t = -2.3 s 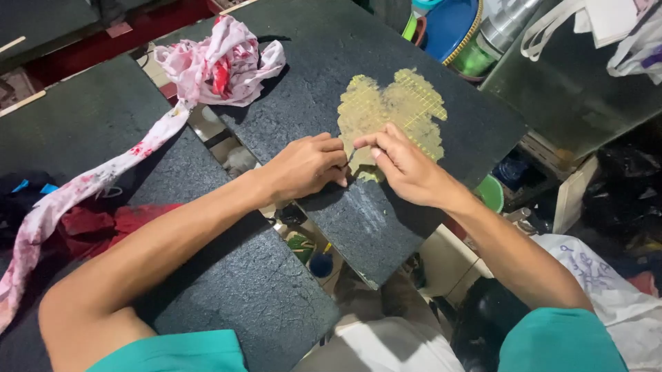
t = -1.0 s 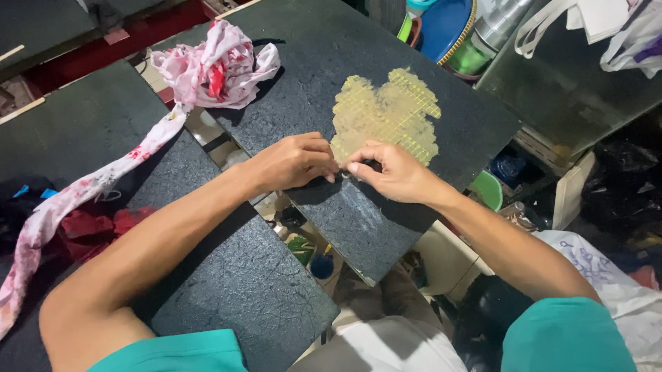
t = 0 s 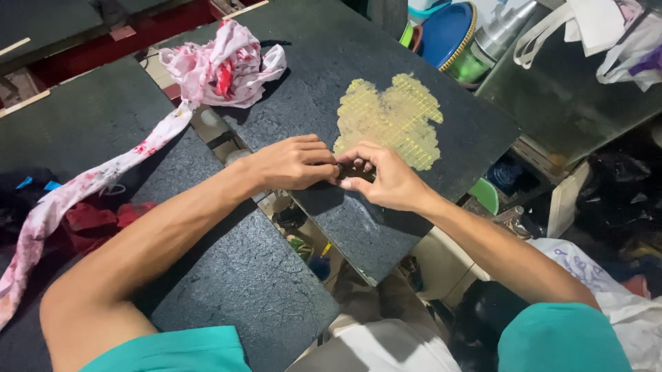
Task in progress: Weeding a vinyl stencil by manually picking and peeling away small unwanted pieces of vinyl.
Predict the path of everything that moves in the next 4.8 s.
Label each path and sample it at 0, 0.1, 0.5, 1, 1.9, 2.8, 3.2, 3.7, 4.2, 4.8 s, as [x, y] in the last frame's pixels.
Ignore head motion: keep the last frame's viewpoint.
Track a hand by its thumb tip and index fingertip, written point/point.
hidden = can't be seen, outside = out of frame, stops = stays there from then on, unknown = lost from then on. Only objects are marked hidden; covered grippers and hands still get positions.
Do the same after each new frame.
small dark vinyl scrap: [342, 172] [342, 171] [334, 164] [332, 162] [326, 164] [367, 158] [388, 155] [375, 173] [352, 176] [341, 177]
left hand: [345, 177]/[328, 174] [342, 174]/[330, 176] [338, 165]/[327, 144] [323, 117]/[316, 120] [327, 165]/[336, 158] [340, 182]/[339, 170] [338, 178]/[334, 180] [336, 180]/[336, 178] [342, 180]/[334, 178] [334, 179]/[339, 171]
right hand: [341, 187]/[337, 162] [341, 185]/[336, 163] [322, 190]/[327, 170] [323, 180]/[335, 160] [329, 174]/[331, 172] [373, 163]/[366, 165] [374, 165]/[377, 157] [373, 158]/[365, 163] [355, 186]/[354, 177] [353, 176]/[359, 178]

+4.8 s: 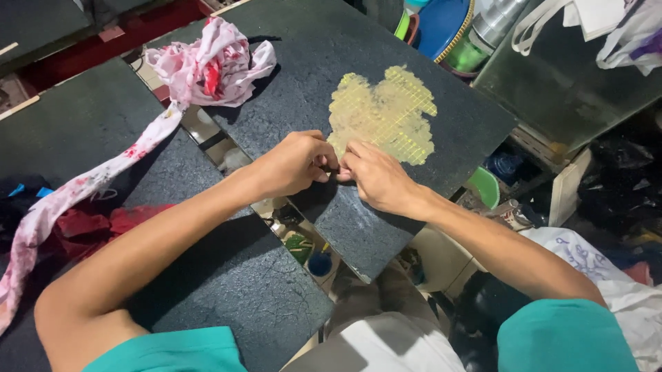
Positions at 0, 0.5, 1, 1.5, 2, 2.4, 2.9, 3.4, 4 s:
small dark vinyl scrap: [334, 175] [344, 177] hidden hidden hidden hidden [352, 172] [344, 184] hidden
left hand: [326, 177]/[331, 169] [335, 180]/[339, 178] [328, 175]/[330, 180] [333, 176]/[334, 176] [332, 179]/[334, 175] [333, 180]/[330, 185] [336, 182]/[334, 183] [338, 183]/[333, 183] [326, 151]/[325, 142]
right hand: [346, 173]/[352, 175] [354, 163]/[360, 173] [362, 161]/[370, 168] [357, 163]/[371, 167] [372, 139]/[368, 165] [361, 154]/[364, 151] [355, 174]/[351, 156] [340, 195]/[340, 175] [332, 182]/[329, 173]

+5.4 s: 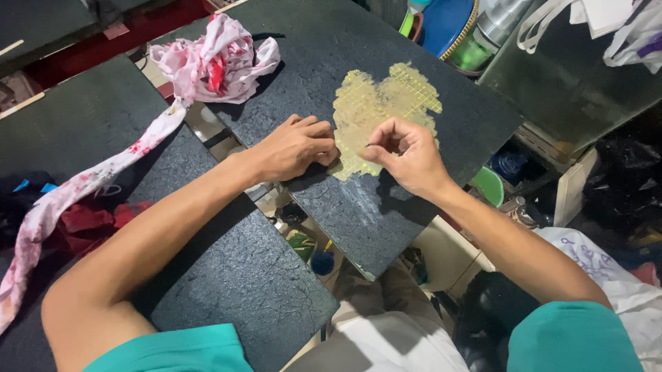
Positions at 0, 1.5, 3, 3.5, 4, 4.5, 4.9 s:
small dark vinyl scrap: hidden hidden hidden [328, 154] [326, 151] [322, 147] [317, 145]
left hand: [329, 157]/[322, 161] [331, 170]/[330, 169] [326, 156]/[326, 157] [322, 157]/[332, 148] [322, 152]/[331, 143] [315, 141]/[332, 139] [300, 139]/[321, 138]
right hand: [359, 152]/[370, 142] [364, 132]/[358, 130] [351, 152]/[348, 149] [336, 162]/[332, 147] [320, 171]/[330, 138] [318, 157]/[330, 136] [320, 151]/[315, 134]

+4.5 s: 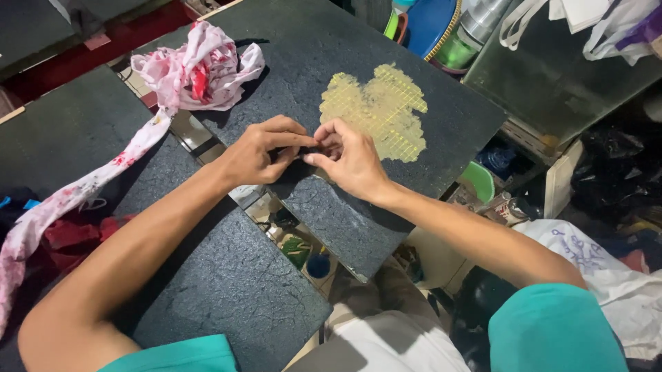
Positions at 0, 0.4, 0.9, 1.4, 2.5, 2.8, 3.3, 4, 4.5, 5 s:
small dark vinyl scrap: [308, 151] [304, 148] [308, 160] hidden [303, 169] [298, 158] [301, 161] hidden hidden hidden
left hand: [301, 146]/[318, 142] [287, 143]/[308, 141] [277, 131]/[292, 131] [277, 128]/[289, 127] [272, 123]/[290, 119] [273, 124]/[289, 119] [275, 127]/[290, 120] stops
right hand: [306, 161]/[316, 139] [307, 155]/[301, 138] [309, 165]/[309, 155] [310, 164]/[304, 160] [303, 157]/[305, 152] [297, 156]/[300, 148] [306, 155]/[303, 146] [303, 165]/[296, 149] [308, 157]/[299, 148] [308, 154]/[307, 148]

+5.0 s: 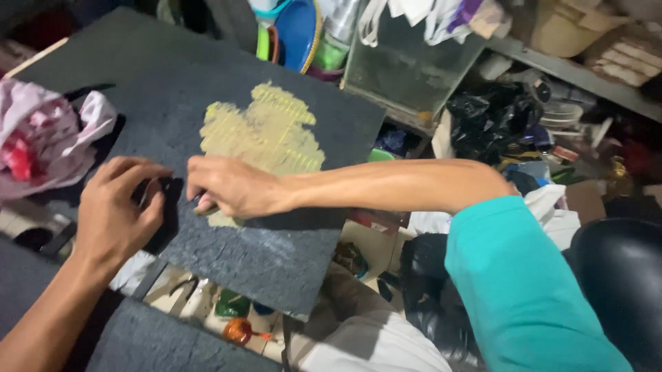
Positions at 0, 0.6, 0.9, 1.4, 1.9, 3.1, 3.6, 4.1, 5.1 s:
left hand: [153, 186]/[169, 173] [159, 191]/[170, 172] [154, 189]/[169, 174] [155, 186]/[168, 175] [167, 196]/[175, 183] [169, 200]/[177, 183] [166, 197]/[176, 180] [168, 195]/[174, 180] [156, 190]/[170, 175]
right hand: [201, 204]/[196, 199] [195, 197]/[193, 193] [189, 202]/[188, 193] [205, 192]/[190, 192] [204, 182]/[190, 185] [197, 199]/[187, 201] [194, 197]/[201, 189] [185, 187]/[194, 184] [181, 186]/[179, 188]

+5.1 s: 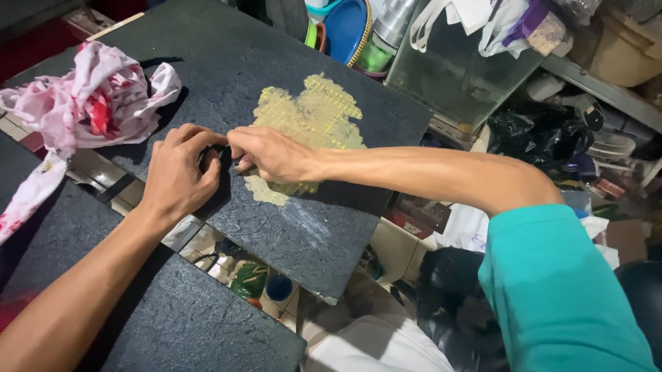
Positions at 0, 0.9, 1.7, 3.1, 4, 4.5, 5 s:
right hand: [236, 156]/[235, 158] [234, 153]/[231, 152] [244, 173]/[235, 162] [236, 164]/[243, 157] [228, 152]/[236, 147] [248, 150]/[239, 150] [245, 162]/[234, 159]

